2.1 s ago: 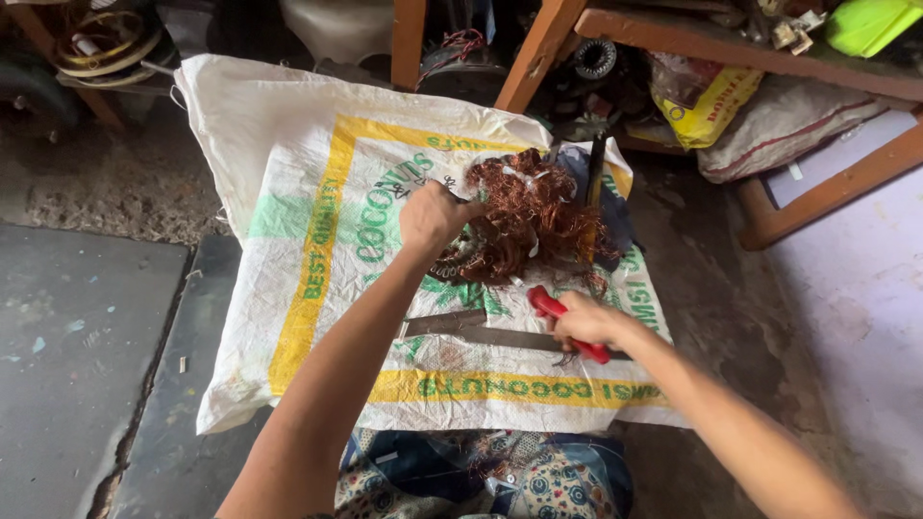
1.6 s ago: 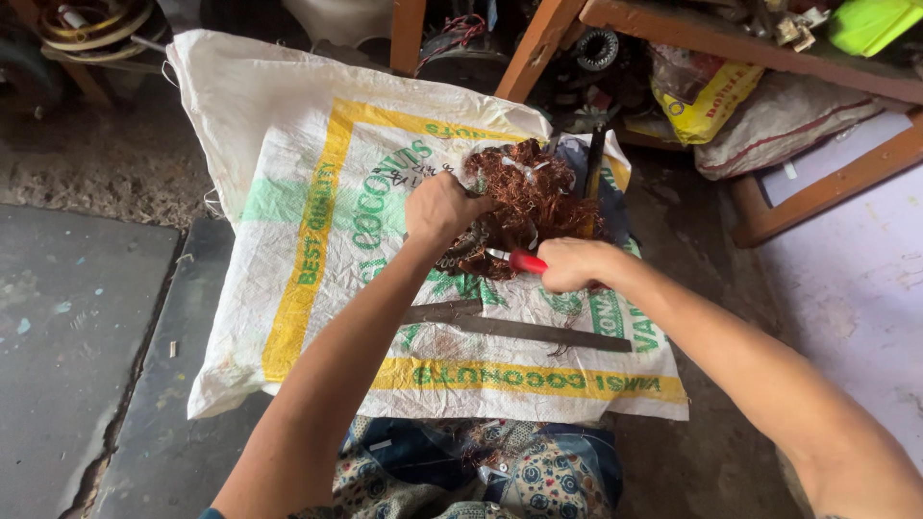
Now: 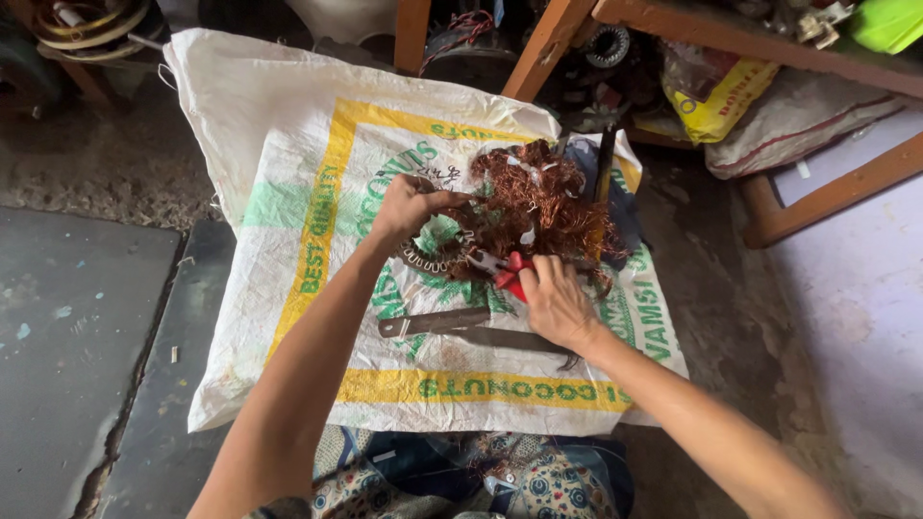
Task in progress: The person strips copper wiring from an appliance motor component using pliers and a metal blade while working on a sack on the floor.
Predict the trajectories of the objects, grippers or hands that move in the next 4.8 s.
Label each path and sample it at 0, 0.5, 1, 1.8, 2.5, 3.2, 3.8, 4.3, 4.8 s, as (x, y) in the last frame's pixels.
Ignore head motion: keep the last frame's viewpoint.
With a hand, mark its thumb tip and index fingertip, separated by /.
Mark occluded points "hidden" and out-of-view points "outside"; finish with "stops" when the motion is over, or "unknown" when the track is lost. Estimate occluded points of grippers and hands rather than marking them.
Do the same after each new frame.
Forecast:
red-handled pliers: (516, 275) (554, 274) (553, 285) (539, 293) (530, 302) (550, 282) (543, 295) (540, 298) (554, 302)
ring-shaped motor stator with copper windings: (443, 238) (457, 247) (464, 251) (469, 251) (458, 245) (462, 249) (464, 251) (468, 248) (458, 246)
left hand: (453, 199)/(452, 200) (495, 216)/(458, 225) (504, 231)/(464, 232) (512, 228)/(474, 229) (497, 206)/(453, 204) (501, 223)/(464, 230) (511, 232)/(483, 223) (506, 209)/(465, 220) (489, 198)/(445, 223)
right hand: (539, 289)/(531, 272) (580, 305)/(551, 297) (553, 304)/(543, 305) (564, 305)/(556, 280) (553, 312)/(550, 290) (581, 308)/(551, 303) (540, 313)/(526, 303) (567, 315)/(558, 289) (561, 322)/(559, 304)

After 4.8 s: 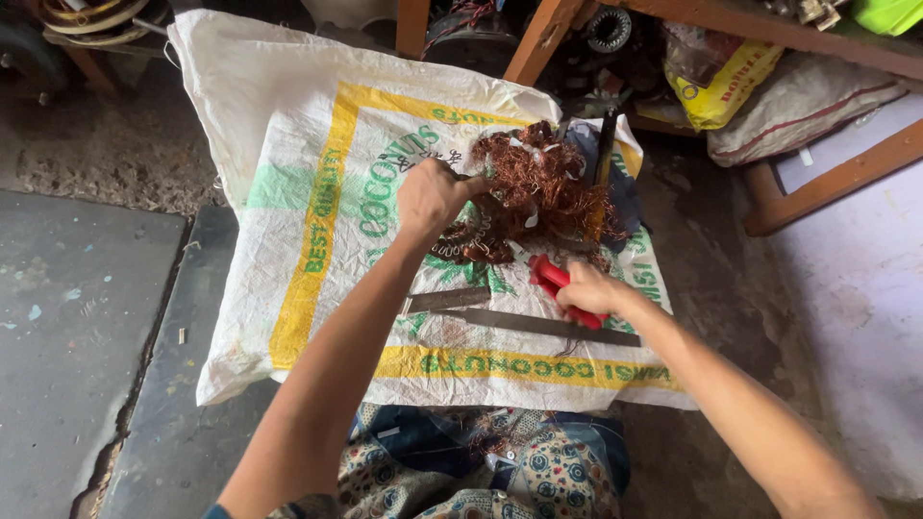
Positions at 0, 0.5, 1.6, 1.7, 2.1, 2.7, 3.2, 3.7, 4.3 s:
red-handled pliers: (557, 284) (578, 255) (535, 260) (538, 264) (536, 273) (550, 267) (538, 256) (531, 256) (538, 265)
ring-shaped motor stator with copper windings: (461, 228) (484, 230) (490, 241) (487, 240) (460, 231) (467, 233) (481, 231) (491, 234) (472, 223)
left hand: (492, 180)/(449, 205) (514, 199)/(479, 215) (529, 223)/(489, 221) (527, 226)/(487, 216) (480, 195)/(463, 207) (489, 192)/(454, 212) (508, 196)/(471, 212) (525, 210)/(483, 216) (497, 193)/(465, 198)
right hand: (563, 304)/(562, 286) (620, 278)/(618, 273) (583, 259)/(569, 260) (590, 267)/(577, 271) (581, 287)/(549, 268) (594, 289)/(582, 279) (581, 279)/(568, 277) (565, 259)/(565, 262) (575, 279)/(557, 261)

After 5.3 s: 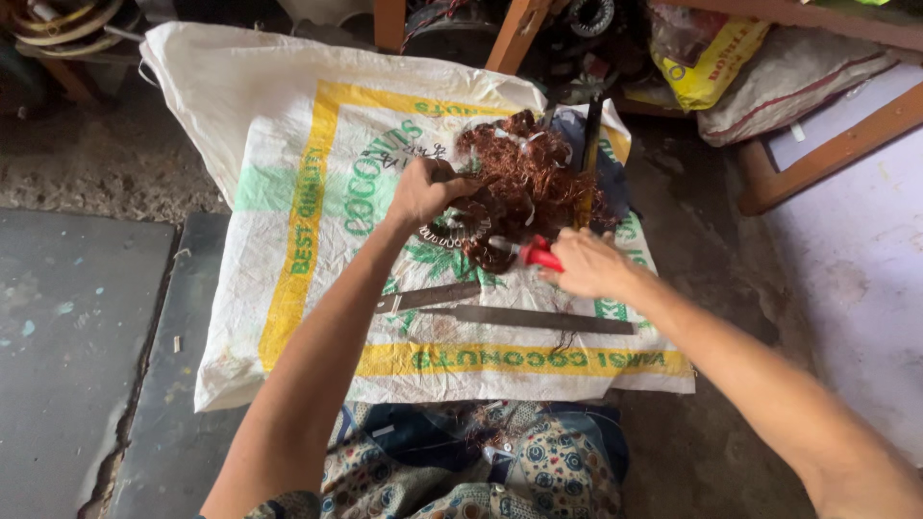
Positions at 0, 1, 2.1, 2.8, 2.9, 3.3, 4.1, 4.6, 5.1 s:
red-handled pliers: (541, 255) (535, 253) (521, 255) (543, 258) (534, 258) (538, 250) (538, 295) (558, 218) (565, 248)
left hand: (471, 185)/(463, 193) (469, 194)/(463, 189) (455, 155)/(460, 159) (464, 179)/(460, 182) (466, 179)/(463, 183) (481, 184)/(470, 183) (440, 174)/(437, 179) (439, 172)/(429, 174) (443, 175)/(435, 181)
right hand: (552, 279)/(564, 275) (532, 287)/(550, 270) (518, 267)/(539, 244) (589, 279)/(581, 277) (579, 275)/(570, 276) (545, 269)/(545, 269) (562, 309)/(551, 280) (560, 242)/(584, 248) (555, 258)/(552, 263)

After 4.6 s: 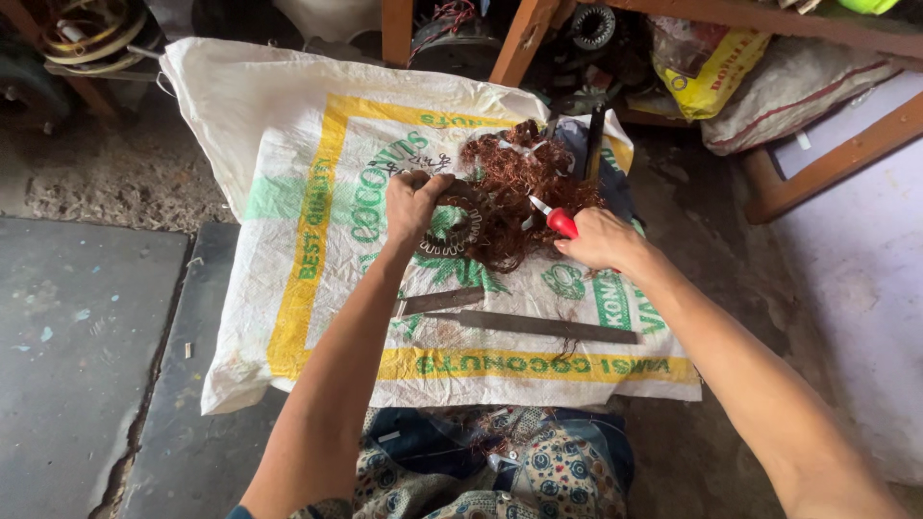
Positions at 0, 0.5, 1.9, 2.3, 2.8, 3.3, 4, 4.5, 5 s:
red-handled pliers: (562, 223) (569, 253) (525, 253) (522, 251) (522, 253) (528, 265) (525, 264) (526, 260) (521, 269)
ring-shaped motor stator with copper windings: (447, 223) (452, 225) (463, 224) (475, 222) (489, 224) (484, 222) (462, 214) (468, 206) (480, 223)
left hand: (445, 179)/(436, 181) (450, 181)/(442, 187) (471, 185)/(461, 188) (487, 184)/(470, 189) (513, 187)/(482, 198) (508, 190)/(483, 201) (466, 170)/(467, 176) (472, 157)/(479, 164) (509, 194)/(482, 201)
right hand: (565, 247)/(588, 253) (560, 262)/(557, 268) (544, 274)/(557, 270) (535, 271)/(557, 265) (551, 264)/(559, 263) (554, 279)/(549, 266) (534, 277)/(536, 262) (519, 277)/(536, 264) (543, 285)/(550, 285)

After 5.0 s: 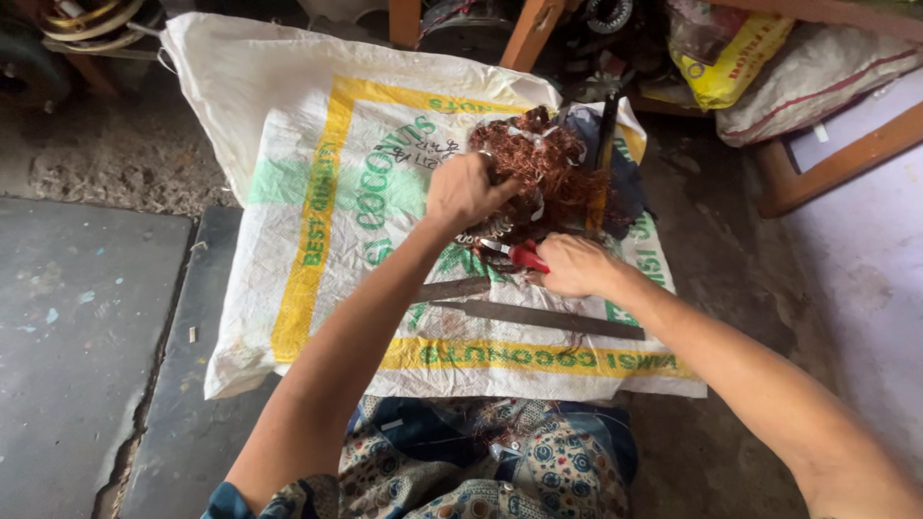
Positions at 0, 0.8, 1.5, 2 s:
red-handled pliers: (526, 258) (514, 238) (517, 242) (532, 254)
left hand: (515, 181)/(488, 188) (538, 184)/(498, 193) (537, 182)/(502, 193) (525, 177)/(494, 184)
right hand: (548, 275)/(555, 275) (543, 252)/(553, 249) (552, 251)/(563, 244) (581, 268)/(561, 248)

